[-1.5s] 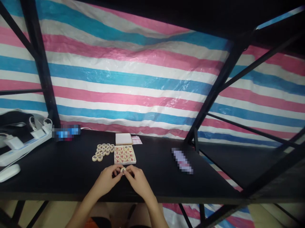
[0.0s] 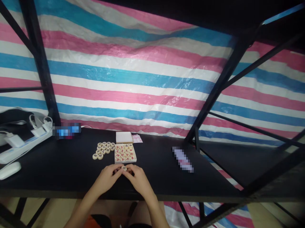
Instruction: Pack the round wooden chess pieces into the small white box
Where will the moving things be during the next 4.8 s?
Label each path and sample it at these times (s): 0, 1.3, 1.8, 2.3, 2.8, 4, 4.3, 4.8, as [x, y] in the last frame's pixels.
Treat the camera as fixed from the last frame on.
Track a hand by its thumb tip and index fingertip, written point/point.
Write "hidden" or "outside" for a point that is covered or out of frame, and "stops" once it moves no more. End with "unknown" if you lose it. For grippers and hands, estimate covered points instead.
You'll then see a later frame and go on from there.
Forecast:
round wooden chess piece: [124, 168] [123, 169] [124, 168] [123, 168] [122, 145] [119, 147] stops
round wooden chess piece: [101, 156] [101, 156] [101, 156] [101, 156] [101, 156] [99, 157] [127, 169] [118, 189]
left hand: [122, 169]/[125, 167] [122, 171]/[124, 166] [122, 168]/[123, 165] [122, 170]/[123, 165] [116, 166]/[120, 161] [104, 158]/[104, 158] [116, 163]/[118, 163] [115, 163]/[117, 162]
right hand: [123, 172]/[123, 170] [125, 171]/[124, 169] [126, 170]/[123, 170] [123, 172]/[122, 167] [122, 147]/[122, 144] [115, 157]/[114, 153] [129, 172]/[126, 169] [119, 190]/[115, 187]

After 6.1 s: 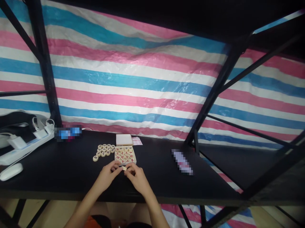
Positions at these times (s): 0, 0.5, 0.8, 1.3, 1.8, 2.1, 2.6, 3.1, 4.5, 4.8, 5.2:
round wooden chess piece: [124, 168] [123, 169] [123, 169] [123, 169] [123, 169] [123, 169] [129, 157] [121, 147] stops
left hand: [122, 168]/[123, 166] [121, 171]/[124, 168] [121, 170]/[125, 168] [122, 172]/[125, 167] [122, 172]/[124, 168] [122, 172]/[125, 167] [116, 168]/[121, 163] [116, 168]/[121, 164] [98, 163]/[103, 159] [100, 163]/[104, 161] [101, 164]/[104, 162]
right hand: [125, 171]/[124, 170] [124, 171]/[122, 168] [124, 172]/[122, 170] [126, 173]/[123, 169] [125, 173]/[123, 168] [124, 173]/[122, 168] [128, 160]/[128, 155] [120, 150]/[121, 148] [140, 168]/[136, 165] [128, 154]/[126, 156] [127, 153]/[126, 154]

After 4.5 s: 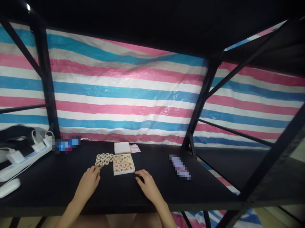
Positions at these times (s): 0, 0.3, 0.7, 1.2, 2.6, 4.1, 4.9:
round wooden chess piece: hidden hidden hidden [108, 179] [122, 179] stops
left hand: [97, 173]/[101, 169] [98, 174]/[102, 171] [99, 174]/[103, 172] [109, 179]/[112, 177] [122, 180]/[125, 178] [121, 178]/[124, 178] [122, 182]/[124, 176]
right hand: [138, 176]/[134, 174] [126, 163]/[125, 165] [125, 162]/[125, 162] [131, 166]/[128, 165] [125, 179]/[123, 181] [125, 180]/[123, 180] [125, 183]/[123, 181]

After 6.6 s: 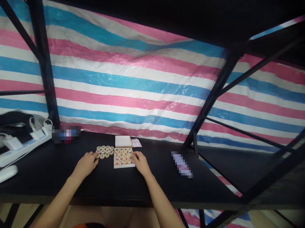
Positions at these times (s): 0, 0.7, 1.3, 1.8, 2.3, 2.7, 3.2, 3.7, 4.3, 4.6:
round wooden chess piece: [97, 156] [124, 153] [126, 150] stops
round wooden chess piece: [102, 156] [102, 156] [102, 156] [102, 156] [115, 155] [121, 155] stops
round wooden chess piece: [98, 152] [98, 152] [98, 152] [98, 152] [98, 152] [98, 152] [98, 152] [99, 151] [114, 153] [117, 155]
left hand: [96, 159]/[99, 155] [126, 154]/[127, 156] [104, 160]/[106, 158] [101, 158]/[102, 156] [117, 155]/[117, 155] [120, 155]/[121, 156] [102, 150]/[103, 150] [98, 155]/[99, 151] [115, 154]/[115, 155] [112, 151]/[114, 151]

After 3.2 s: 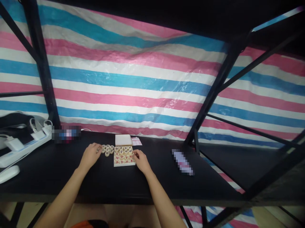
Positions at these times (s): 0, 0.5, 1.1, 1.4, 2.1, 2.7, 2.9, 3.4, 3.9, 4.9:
round wooden chess piece: [98, 151] [99, 150] [114, 152] [117, 153] stops
round wooden chess piece: [107, 154] [107, 154] hidden hidden [112, 154] [117, 157] stops
round wooden chess piece: [98, 147] [98, 147] [98, 147] [98, 147] [98, 147] [98, 146] [99, 147] [100, 150] [103, 151] hidden
left hand: [102, 149]/[103, 149] [98, 154]/[99, 150] [114, 153]/[115, 153] [112, 150]/[113, 150] [113, 155]/[113, 155] [101, 149]/[103, 145] [97, 149]/[98, 147] [102, 149]/[102, 148] [105, 153]/[105, 153] [104, 151]/[105, 150]

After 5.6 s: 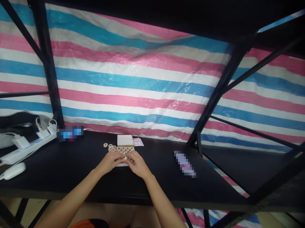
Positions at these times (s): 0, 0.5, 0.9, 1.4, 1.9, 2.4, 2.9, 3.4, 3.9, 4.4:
round wooden chess piece: [105, 145] [105, 145] [104, 148] [124, 157] [132, 157] [132, 157] hidden hidden hidden hidden
round wooden chess piece: [110, 149] [110, 149] [110, 149] [110, 149] [110, 149] [108, 151] [121, 158] [124, 160] [122, 158] [125, 161]
left hand: [125, 160]/[124, 160] [105, 147]/[106, 142] [107, 148]/[106, 148] [125, 161]/[125, 160] [108, 151]/[110, 146] [109, 151]/[109, 151] [123, 161]/[122, 161] [122, 159]/[123, 159] [122, 160]/[123, 157] [118, 161]/[117, 165]
right hand: [127, 161]/[124, 157] [132, 158]/[130, 158] [133, 155]/[130, 153] [126, 160]/[123, 158] [134, 156]/[133, 157] [136, 154]/[134, 155] [125, 163]/[122, 159] [126, 162]/[123, 159] [125, 161]/[122, 160] [131, 157]/[128, 156]

